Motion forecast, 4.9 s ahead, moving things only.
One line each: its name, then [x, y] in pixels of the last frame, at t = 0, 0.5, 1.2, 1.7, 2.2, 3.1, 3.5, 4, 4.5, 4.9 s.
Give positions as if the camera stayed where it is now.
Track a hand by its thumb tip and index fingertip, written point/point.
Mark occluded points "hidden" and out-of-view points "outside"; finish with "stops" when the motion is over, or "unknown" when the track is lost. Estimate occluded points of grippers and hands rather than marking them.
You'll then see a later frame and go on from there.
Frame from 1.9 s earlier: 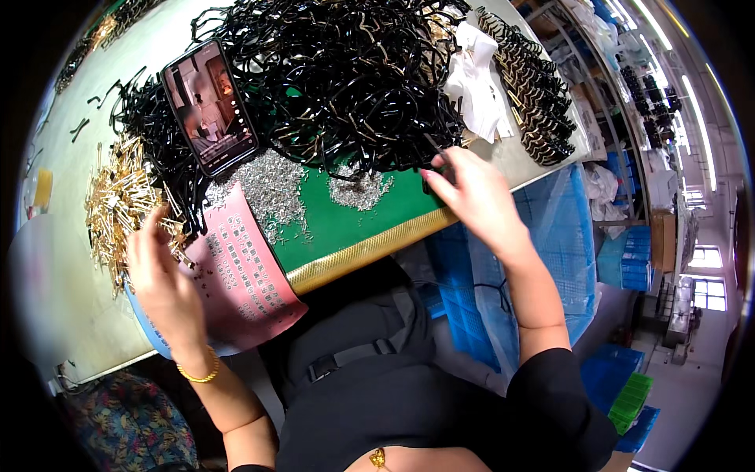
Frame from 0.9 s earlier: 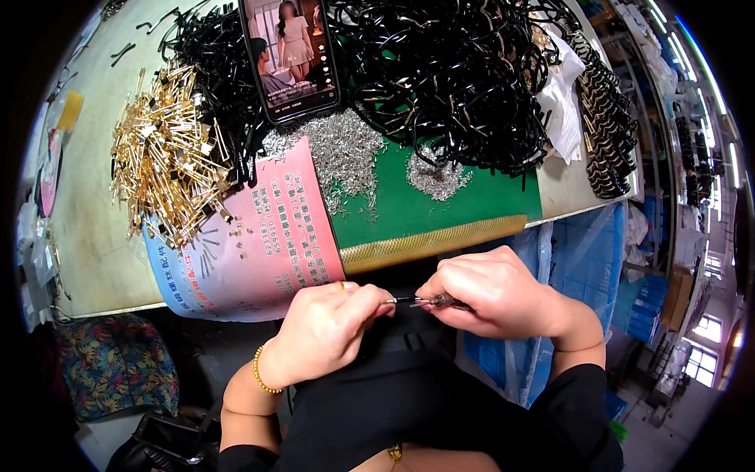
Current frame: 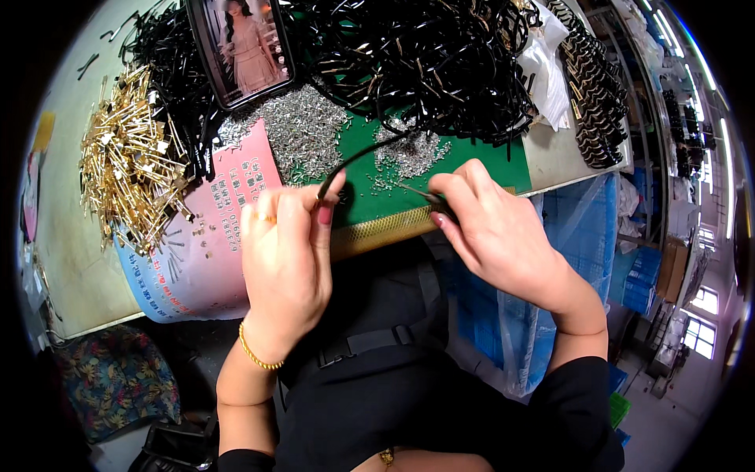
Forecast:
black electric screwdriver: [440, 203] [429, 208] [424, 263] [431, 262] [235, 165] [279, 153] [305, 201] [426, 225] [441, 254] [426, 210]
black and gold temple arm: [342, 165] [375, 172] [339, 167] [359, 180] [169, 210] [237, 313] [259, 329] [293, 350] [347, 350] [298, 336]
black and gold temple arm: hidden hidden hidden hidden hidden hidden [227, 233] [396, 216] [420, 262] [329, 179]
left hand: [324, 208]/[331, 185] [357, 210]/[360, 201] [332, 223]/[338, 209] [342, 225]/[338, 197] [164, 231]/[153, 207] [222, 239]/[211, 223] [217, 249]/[216, 219] [324, 266]/[334, 251] [364, 282]/[371, 268] [328, 227]/[335, 208]
right hand: [445, 219]/[435, 189] [437, 212]/[407, 183] [387, 242]/[355, 207] [390, 241]/[368, 208] [253, 180]/[248, 156] [235, 191]/[263, 169] [292, 222]/[292, 201] [375, 213]/[392, 212] [387, 269]/[392, 249] [432, 217]/[397, 186]

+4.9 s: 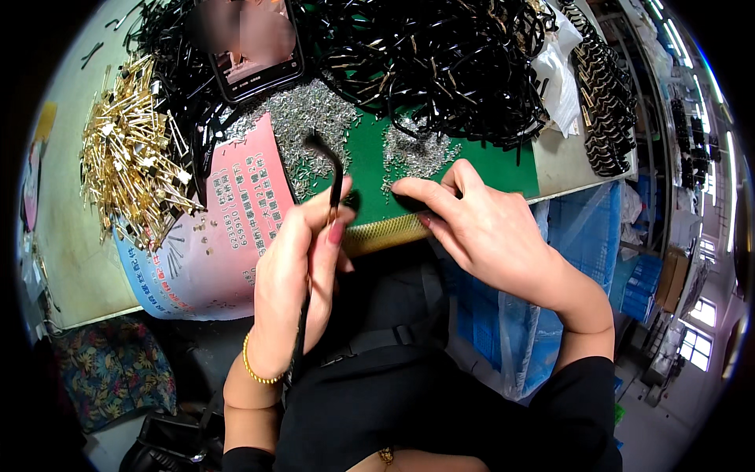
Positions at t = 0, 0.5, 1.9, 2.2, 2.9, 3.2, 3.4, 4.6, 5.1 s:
black electric screwdriver: [434, 212] [426, 209] [406, 257] [403, 252] [488, 88] [529, 43] [494, 216] [422, 202] [422, 202]
black and gold temple arm: [300, 336] [261, 343] [307, 310] [325, 303] [212, 298] [195, 303] [187, 364] [211, 186] [208, 206]
black and gold temple arm: [337, 177] [290, 199] [323, 173] [329, 172] [200, 184] [159, 192] [113, 272] [233, 157] [217, 186]
black eyeglass frame front: hidden hidden hidden hidden hidden hidden [458, 250] [296, 281] [293, 294]
left hand: [334, 226]/[342, 206] [300, 244]/[309, 233] [314, 228]/[318, 206] [320, 230]/[318, 203] [217, 216]/[228, 191] [207, 220]/[202, 185] [161, 270]/[148, 227] [253, 192]/[258, 179] [252, 206]/[255, 195]
right hand: [440, 219]/[406, 187] [439, 215]/[404, 184] [366, 243]/[336, 209] [364, 243]/[336, 204] [465, 87]/[488, 69] [538, 57]/[543, 40] [448, 197]/[437, 164] [411, 217]/[361, 178] [421, 221]/[368, 180]

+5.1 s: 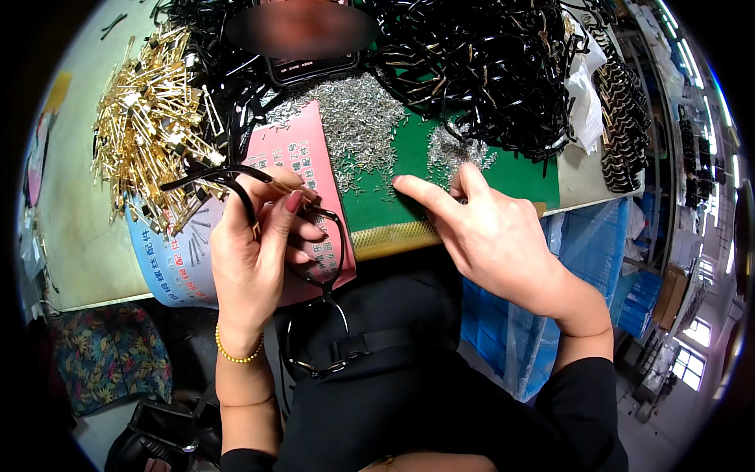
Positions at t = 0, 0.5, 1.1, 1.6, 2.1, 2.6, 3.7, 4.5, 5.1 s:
black electric screwdriver: [458, 205] [456, 204] [410, 225] [402, 214] [395, 222] [404, 208] [455, 210] [452, 207] [483, 228]
black and gold temple arm: [241, 192] [239, 196] [255, 185] [277, 183] [276, 183] [281, 169] [198, 275] [274, 355] [267, 342]
black and gold temple arm: [245, 172] [245, 177] [265, 170] [284, 162] [283, 162] [290, 145] [221, 61] [172, 70] [160, 96]
black eyeglass frame front: [321, 289] [324, 288] [328, 287] [328, 288] [328, 291] [330, 292] [287, 199] [279, 171] [286, 170]
left hand: [290, 196]/[291, 185] [287, 195]/[289, 184] [296, 199]/[297, 186] [303, 199]/[302, 193] [302, 195]/[301, 190] [304, 195]/[304, 175] [227, 236]/[228, 223] [316, 282]/[297, 285] [302, 276]/[298, 268]
right hand: [453, 223]/[407, 179] [449, 222]/[404, 180] [415, 244]/[350, 219] [402, 231]/[339, 206] [401, 234]/[335, 207] [371, 222]/[346, 180] [455, 223]/[447, 191] [448, 208]/[412, 170] [392, 262]/[337, 232]

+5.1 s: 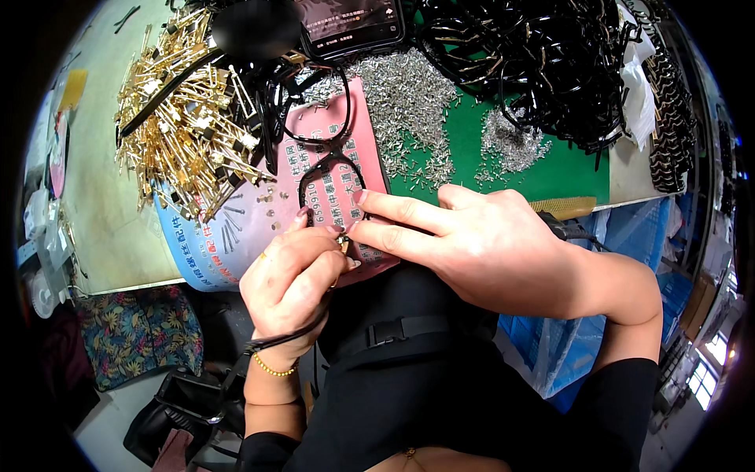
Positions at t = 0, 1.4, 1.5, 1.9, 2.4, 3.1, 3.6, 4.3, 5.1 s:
black electric screwdriver: [537, 224] [527, 209] [539, 220] [604, 135] [648, 176] [576, 237] [532, 245] [518, 221] [522, 223]
black and gold temple arm: [302, 330] [292, 306] [288, 302] [156, 272] [95, 250] stops
black and gold temple arm: [179, 80] [191, 69] [199, 74] [141, 143] [109, 201] stops
black eyeglass frame front: [327, 151] [324, 148] [317, 150] [134, 260] [118, 265] stops
black and gold temple arm: hidden hidden hidden hidden [221, 194] [405, 233] [506, 242] [466, 140] [471, 164]
left hand: [343, 263]/[339, 257] [329, 243]/[321, 245] [333, 243]/[318, 242] [113, 234]/[115, 237] [213, 192]/[201, 189] [382, 267]/[390, 242] [436, 262]/[452, 246] [447, 215]/[454, 194] [456, 226]/[460, 206]
right hand: [439, 253]/[382, 220] [400, 239]/[367, 209] [416, 245]/[388, 210] [591, 134]/[601, 125] [626, 163]/[636, 166] [526, 240]/[539, 227] [479, 249]/[498, 238] [523, 226]/[501, 192] [524, 227]/[498, 193]

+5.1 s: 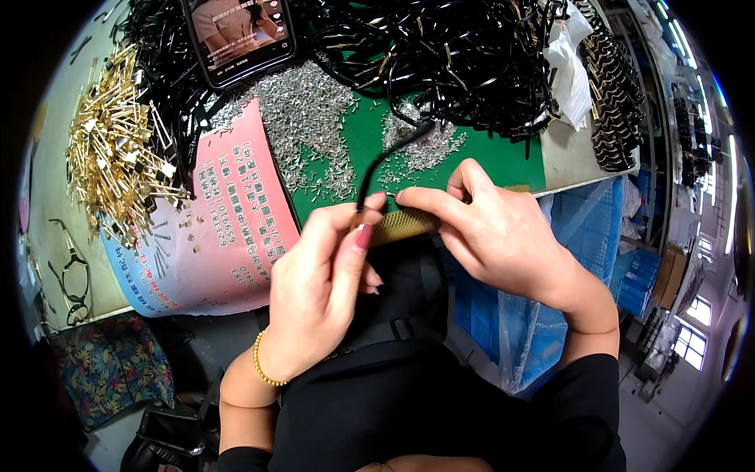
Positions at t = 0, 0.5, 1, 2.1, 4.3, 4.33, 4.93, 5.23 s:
black electric screwdriver: [441, 221] [442, 219] [437, 216] [243, 198] [476, 245] [478, 242] [463, 216] [449, 203]
black and gold temple arm: [373, 168] [380, 170] [333, 157] hidden [357, 351] [352, 349] [365, 319] [383, 252]
black and gold temple arm: hidden hidden hidden hidden [447, 222] [449, 222] [368, 216] [367, 154]
left hand: [362, 233]/[367, 211] [365, 239]/[373, 225] [320, 226]/[329, 206] [155, 224]/[150, 200] [371, 284]/[378, 267] [370, 283]/[376, 266] [361, 269]/[364, 249] [369, 223]/[366, 221]
right hand: [447, 224]/[410, 193] [450, 224]/[412, 192] [444, 224]/[400, 185] [228, 209]/[248, 179] [415, 240]/[410, 225] [417, 240]/[412, 225] [439, 227]/[435, 185] [452, 209]/[420, 175]

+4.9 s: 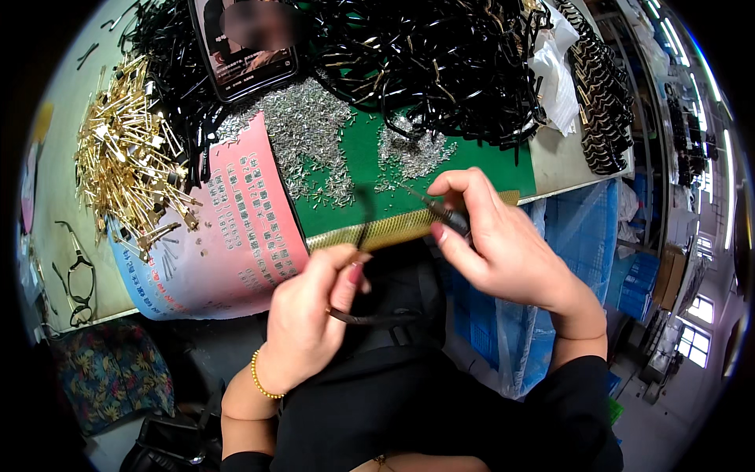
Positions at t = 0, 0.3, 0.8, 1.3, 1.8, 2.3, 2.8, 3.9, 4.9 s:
black electric screwdriver: [455, 221] [442, 209] [425, 200] [418, 262] [426, 261] [472, 115] [545, 108] [394, 196] [402, 224]
black and gold temple arm: [363, 319] [380, 255] [333, 308] [350, 301] [359, 305] [239, 281] [222, 282] [274, 293] [252, 174]
black and gold temple arm: [366, 222] [364, 164] [324, 188] [341, 182] [347, 188] [179, 183] [180, 192] [235, 186] [214, 175]
left hand: [359, 271]/[362, 253] [367, 227]/[364, 227] [326, 245]/[327, 231] [332, 236]/[334, 213] [332, 237]/[333, 214] [226, 226]/[230, 201] [219, 227]/[227, 203] [249, 230]/[257, 207] [245, 212]/[252, 191]
right hand: [432, 231]/[428, 192] [446, 215]/[415, 183] [438, 209]/[405, 175] [386, 259]/[353, 220] [390, 261]/[362, 222] [449, 143]/[451, 113] [534, 96]/[548, 100] [402, 208]/[377, 173] [397, 242]/[327, 212]

